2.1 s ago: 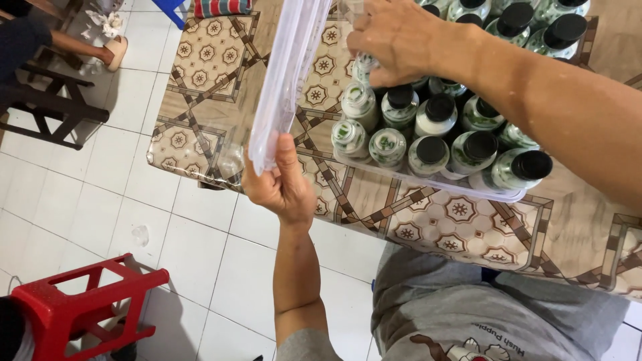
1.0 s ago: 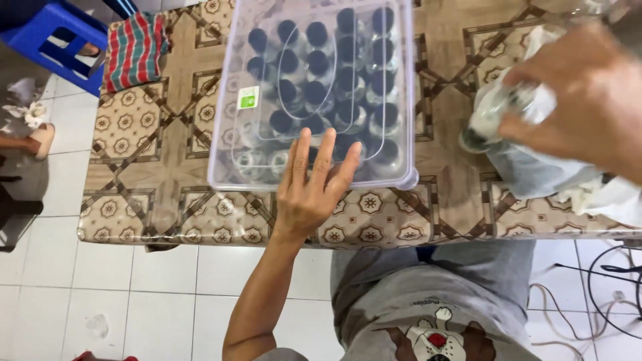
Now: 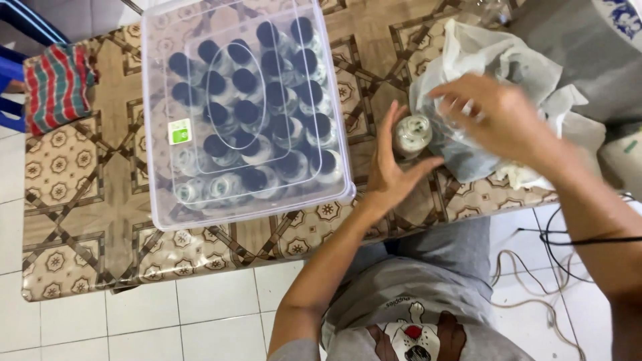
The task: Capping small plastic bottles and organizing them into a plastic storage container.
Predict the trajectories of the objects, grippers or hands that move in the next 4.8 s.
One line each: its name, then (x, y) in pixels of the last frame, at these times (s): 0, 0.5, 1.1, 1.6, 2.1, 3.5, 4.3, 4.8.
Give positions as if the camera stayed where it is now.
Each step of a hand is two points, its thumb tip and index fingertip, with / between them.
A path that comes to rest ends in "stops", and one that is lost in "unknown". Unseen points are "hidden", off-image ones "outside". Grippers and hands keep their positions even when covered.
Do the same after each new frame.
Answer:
small bottle of white and green drink: (411, 136) (417, 137) (417, 136) (416, 136) (413, 138) (413, 145) (413, 147) (409, 153)
black bottle cap: hidden hidden (478, 98) (497, 70) (428, 117) (423, 132) (424, 130) hidden
left hand: (441, 163)/(393, 106) (440, 149)/(419, 114) (438, 150)/(419, 115) (436, 149)/(417, 114) (435, 150)/(416, 114) (425, 122)/(433, 124) (424, 115)/(435, 120) (423, 121)/(427, 134)
right hand: (447, 100)/(432, 95) (488, 106)/(493, 116) (480, 114)/(481, 116) (508, 70)/(488, 60) (428, 137)/(410, 105) (426, 141)/(398, 117) (422, 143)/(398, 120) (409, 146)/(413, 125)

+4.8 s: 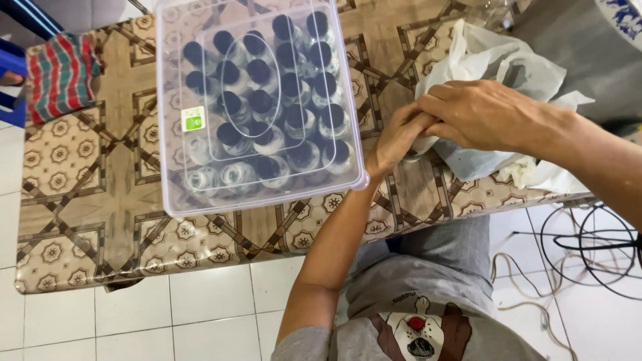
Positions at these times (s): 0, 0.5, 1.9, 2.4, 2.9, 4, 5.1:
small bottle of white and green drink: (422, 142) (423, 142) (439, 148) (447, 152) (445, 151) (432, 151) (428, 140)
black bottle cap: hidden hidden hidden (473, 123) (470, 119) (441, 138) (444, 128)
left hand: (438, 111)/(440, 125) (439, 104)/(453, 102) (461, 164)/(454, 137) (470, 175)/(474, 136) (467, 174)/(470, 139) (442, 140)/(456, 138) (437, 145)/(435, 102)
right hand: (424, 134)/(428, 114) (425, 131)/(421, 109) (397, 105)/(401, 134) (460, 7)/(408, 27) (482, 68)/(474, 72) (444, 156)/(429, 134) (444, 142)/(426, 117)

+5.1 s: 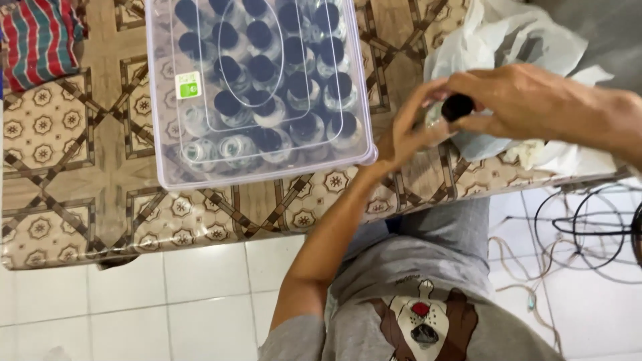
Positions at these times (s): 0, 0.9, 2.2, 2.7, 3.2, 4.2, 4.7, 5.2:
small bottle of white and green drink: (439, 120) (451, 113) (449, 127) (463, 128) (459, 132) (461, 103) (455, 109) (450, 108)
black bottle cap: (457, 107) hidden (466, 115) (488, 98) (480, 115) (476, 71) (472, 92) (461, 89)
left hand: (449, 126)/(449, 80) (487, 130)/(462, 88) (469, 142)/(464, 111) (494, 148)/(491, 92) (475, 144)/(479, 106) (489, 116)/(466, 75) (480, 126)/(466, 85) (463, 91)/(468, 95)
right hand: (456, 123)/(439, 95) (425, 78)/(436, 96) (465, 134)/(460, 107) (502, 92)/(471, 92) (479, 116)/(451, 120) (492, 86)/(477, 70) (484, 90)/(468, 91) (477, 96)/(456, 91)

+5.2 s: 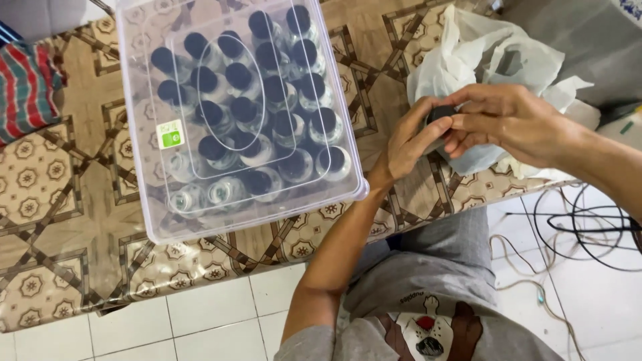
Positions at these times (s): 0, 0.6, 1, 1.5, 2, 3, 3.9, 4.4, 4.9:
small bottle of white and green drink: (433, 135) (433, 131) (438, 130) (441, 127) (445, 130) (449, 148) (459, 173) (481, 149) (461, 149)
black bottle cap: (442, 116) (443, 116) (449, 118) (452, 115) (450, 120) (472, 108) (496, 122) (528, 103) (503, 100)
left hand: (444, 120)/(449, 121) (469, 144)/(449, 96) (462, 137)/(459, 115) (464, 135)/(460, 95) (469, 128)/(464, 107) (496, 150)/(476, 92) (496, 182)/(506, 89) (504, 194)/(503, 107) (485, 185)/(486, 112)
right hand: (458, 123)/(437, 117) (436, 124)/(464, 111) (451, 130)/(448, 118) (454, 134)/(431, 111) (432, 118)/(465, 113) (483, 143)/(463, 96) (514, 159)/(461, 120) (547, 85)/(501, 70) (507, 125)/(495, 91)

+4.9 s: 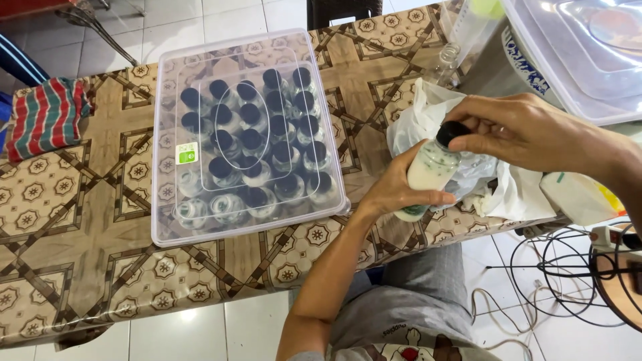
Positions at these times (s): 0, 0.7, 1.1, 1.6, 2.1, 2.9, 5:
clear plastic container lid: (246, 133) (246, 133) (246, 133) (246, 133) (246, 133) (246, 133) (243, 82)
small bottle of white and green drink: (428, 174) (401, 186) (391, 182) (392, 183) (396, 183) (406, 181) (317, 169)
black bottle cap: (453, 134) (416, 178) (409, 174) (402, 179) (402, 176) (404, 174) (370, 149)
left hand: (446, 201)/(446, 148) (428, 208)/(429, 174) (428, 203)/(420, 174) (429, 197)/(424, 172) (432, 189)/(424, 170) (439, 191)/(427, 161) (123, 132)/(132, 131)
right hand: (457, 151)/(448, 129) (418, 192)/(433, 172) (406, 183)/(431, 167) (413, 193)/(420, 173) (407, 177)/(424, 170) (423, 188)/(404, 164) (380, 156)/(355, 120)

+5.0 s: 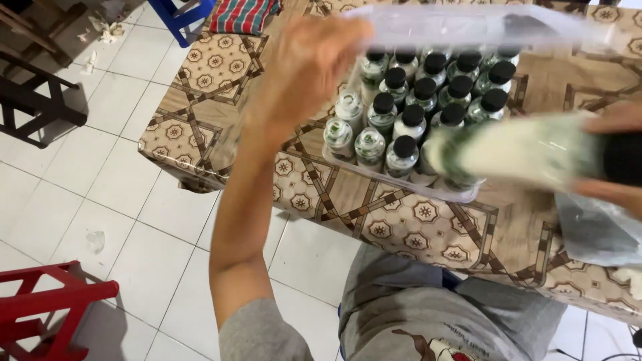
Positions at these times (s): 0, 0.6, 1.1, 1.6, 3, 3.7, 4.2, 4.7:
clear plastic container lid: (476, 28) (462, 29) (450, 29) (436, 66) (443, 66) (450, 66) (480, 61) (550, 67)
small bottle of white and green drink: (522, 152) (342, 59) (350, 77) (381, 52) stops
black bottle cap: (622, 158) (361, 50) (356, 68) (383, 42) stops
small bottle of white and green drink: (349, 108) (349, 108) (349, 108) hidden (349, 102) (311, 78) (284, 112) (500, 256)
right hand: (575, 173)/(574, 121) (361, 70)/(366, 42) (356, 90)/(352, 63) (431, 182)/(422, 171) (466, 186)/(448, 165) (480, 192)/(451, 173) (445, 216)/(448, 170) outside

